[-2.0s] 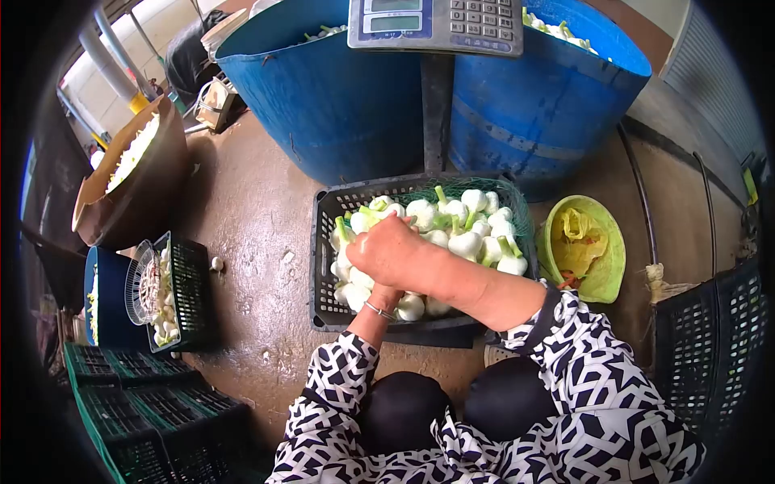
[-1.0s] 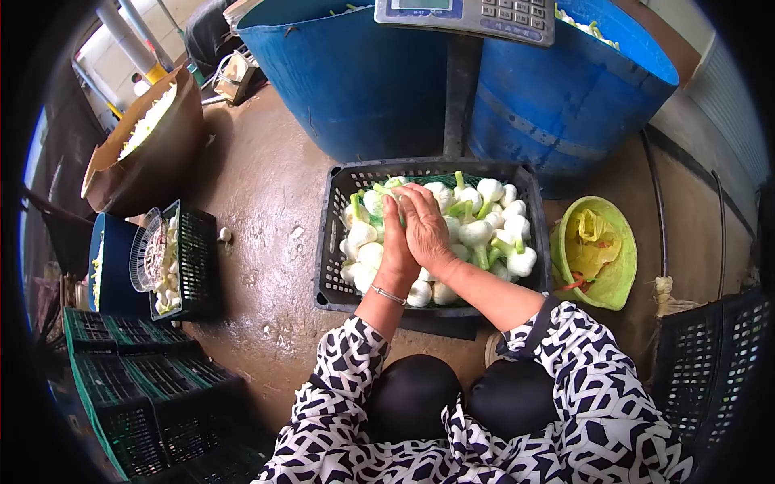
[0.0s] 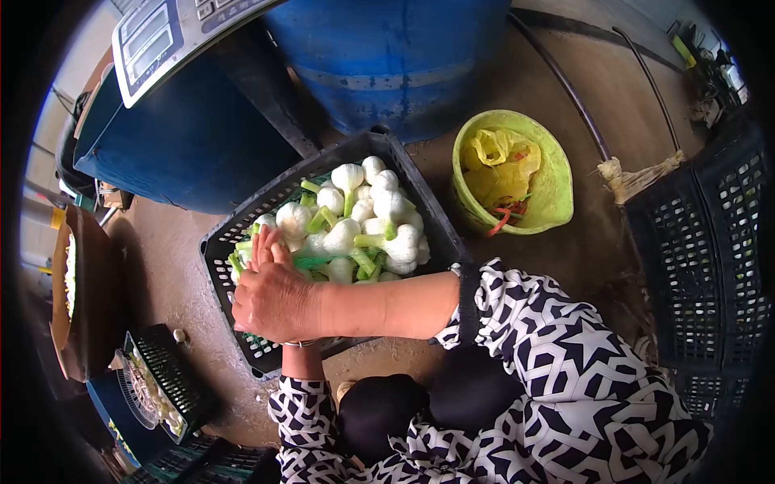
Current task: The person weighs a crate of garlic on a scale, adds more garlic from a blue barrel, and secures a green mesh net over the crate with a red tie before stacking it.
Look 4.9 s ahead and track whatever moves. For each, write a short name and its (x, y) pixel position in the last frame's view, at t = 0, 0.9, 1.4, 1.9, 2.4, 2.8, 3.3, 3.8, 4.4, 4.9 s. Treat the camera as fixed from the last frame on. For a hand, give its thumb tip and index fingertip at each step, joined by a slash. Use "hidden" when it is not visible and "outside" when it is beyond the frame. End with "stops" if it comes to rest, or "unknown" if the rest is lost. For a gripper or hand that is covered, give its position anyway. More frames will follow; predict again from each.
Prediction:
green mesh net: (309, 259) (297, 270) (281, 275) (290, 273) (295, 255) (290, 245) (298, 251) (291, 261) (294, 257) (297, 231)
green plastic tie: hidden (500, 177) (268, 223) (300, 253) (338, 264) (310, 310) (318, 206) (294, 232) (322, 276) hidden
left hand: (298, 254)/(280, 233) (283, 246)/(291, 226) (288, 250)/(277, 226) (297, 253)/(283, 226) (295, 247)/(286, 230) (296, 247)/(290, 235) (299, 246)/(299, 239) (302, 251)/(280, 222) (297, 248)/(289, 235) (296, 249)/(295, 253)
right hand: (247, 319)/(254, 303) (514, 157)/(513, 160) (280, 227)/(287, 225) (306, 264)/(304, 257) (395, 288)/(405, 283) (345, 327)/(349, 317) (338, 125)/(342, 133) (289, 255)/(290, 249) (371, 287)/(381, 282) (289, 377)/(284, 371)

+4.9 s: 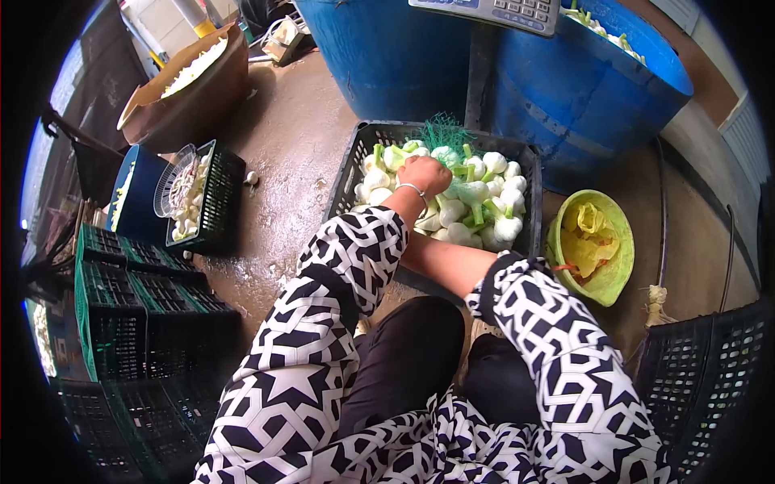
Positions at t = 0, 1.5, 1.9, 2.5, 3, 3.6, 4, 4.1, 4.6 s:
green mesh net: (448, 163) (428, 179) (426, 170) (451, 183) (459, 183) (423, 179) (422, 176) (421, 176) (444, 180)
green plastic tie: hidden (463, 164) (452, 211) (366, 218) (351, 218) (466, 158) (435, 227) (405, 253) (369, 222)
left hand: (440, 172)/(432, 176) (434, 166)/(437, 166) (431, 170)/(429, 166) (439, 189)/(437, 182) (444, 183)/(435, 173) (427, 164)/(429, 162) (425, 168)/(426, 178) (423, 170)/(421, 177) (436, 187)/(433, 178)
right hand: (363, 241)/(362, 235) (497, 111)/(498, 136) (449, 251)/(468, 271) (334, 279)/(324, 262) (372, 210)/(379, 203) (478, 114)/(476, 135) (430, 267)/(449, 267) (416, 273)/(427, 272) (378, 290)/(371, 290)

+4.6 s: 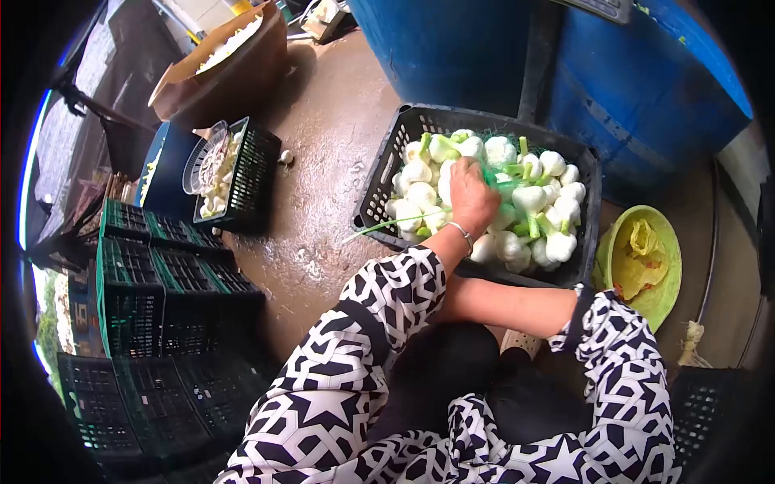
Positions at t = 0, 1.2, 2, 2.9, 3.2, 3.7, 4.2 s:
green mesh net: (494, 179) (472, 173) (480, 173) (471, 169) (466, 168) (469, 182) (470, 187)
green plastic tie: (406, 220) (510, 120) (502, 166) (481, 169) (477, 168) (501, 171) (487, 157)
left hand: (485, 187)/(482, 175) (475, 175)/(475, 169) (469, 177)/(477, 171) (471, 183)/(472, 183) (468, 176)/(470, 176) (477, 194)/(474, 182) (463, 195)/(466, 183)
right hand: (408, 299)/(400, 297) (505, 130)/(499, 136) (503, 175)/(502, 160) (483, 204)/(486, 197) (480, 200)/(486, 199) (517, 174)/(524, 178) (488, 144)/(490, 151)

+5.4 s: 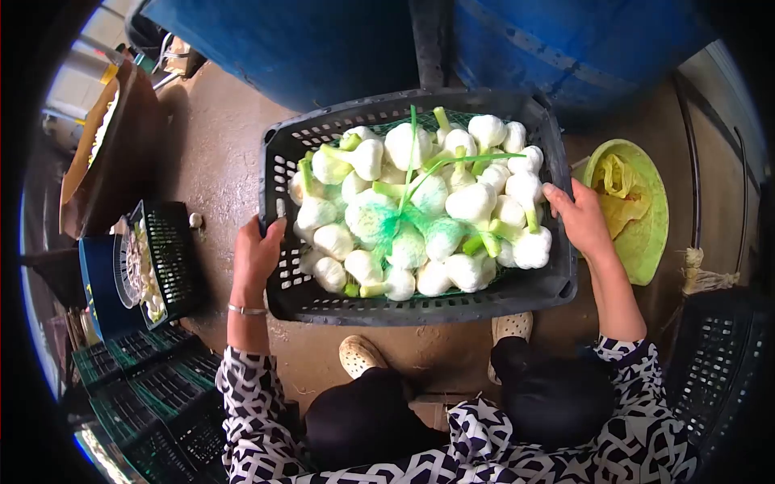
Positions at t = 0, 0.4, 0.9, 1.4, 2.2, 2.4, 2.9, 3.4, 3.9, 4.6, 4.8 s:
left hand: (280, 223)/(276, 229) (260, 253)/(260, 255) unknown
right hand: (547, 188)/(549, 197) (557, 203)/(558, 202) unknown

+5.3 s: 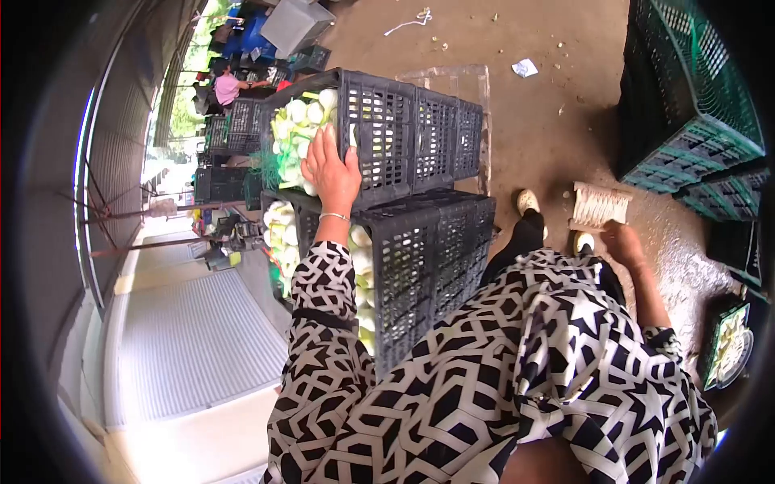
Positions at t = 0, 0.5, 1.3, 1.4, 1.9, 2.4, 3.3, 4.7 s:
empty crate lined with green net: (690, 85) (690, 85) (705, 66) (711, 74) (696, 301) (595, 370) (653, 406) (663, 412)
round white wire fan guard: (733, 357) (733, 357) (733, 357) (733, 357) (733, 357) (733, 357) (733, 357) (697, 421)
left hand: (352, 153)/(329, 130) (340, 158)/(316, 141) (488, 134)/(479, 105) (505, 128)/(499, 103) (522, 88)/(523, 86) (618, 198)/(618, 195) (743, 264)/(739, 262) (728, 315)/(726, 313)
right hand: (603, 236)/(604, 233) (652, 229)/(656, 222) (713, 139)/(715, 143) (721, 168)/(724, 169) (627, 393)/(635, 388) (565, 384)/(564, 381) (647, 420)/(643, 414) (686, 431)/(684, 432)

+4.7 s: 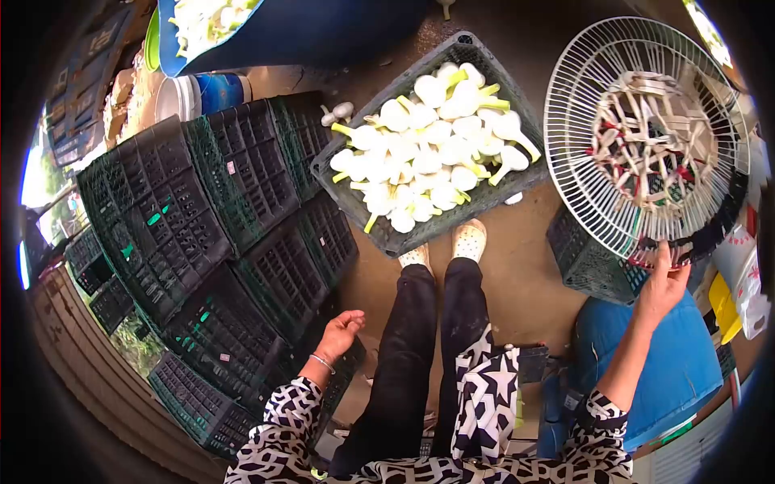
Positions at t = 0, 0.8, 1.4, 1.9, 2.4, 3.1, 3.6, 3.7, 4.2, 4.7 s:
round white wire fan guard: (645, 139) (576, 109) (576, 109) (576, 109) (576, 109) (576, 109) (576, 109) (576, 109) hidden hidden
net-lined crate partly filled with garlic: (426, 145) (426, 145) (428, 145) (436, 219) (470, 317) (507, 379) (516, 380) (517, 382) (510, 364) (510, 364)
left hand: (359, 322)/(362, 315) (366, 252)/(358, 244) (345, 198)/(356, 199) (335, 240)/(329, 227) (417, 341)/(417, 336) (521, 397)/(521, 384) (509, 398)/(514, 381) (499, 396)/(505, 384) (487, 381)/(490, 375) (494, 376)/(498, 369)
right hand: (662, 243)/(666, 238) (506, 207)/(518, 195) (508, 101)/(520, 82) (547, 250)/(556, 238) (523, 372)/(532, 364) (516, 413)/(517, 409) (509, 416)/(514, 418) (514, 418)/(521, 418) (537, 331)/(538, 329) (505, 334)/(515, 334)

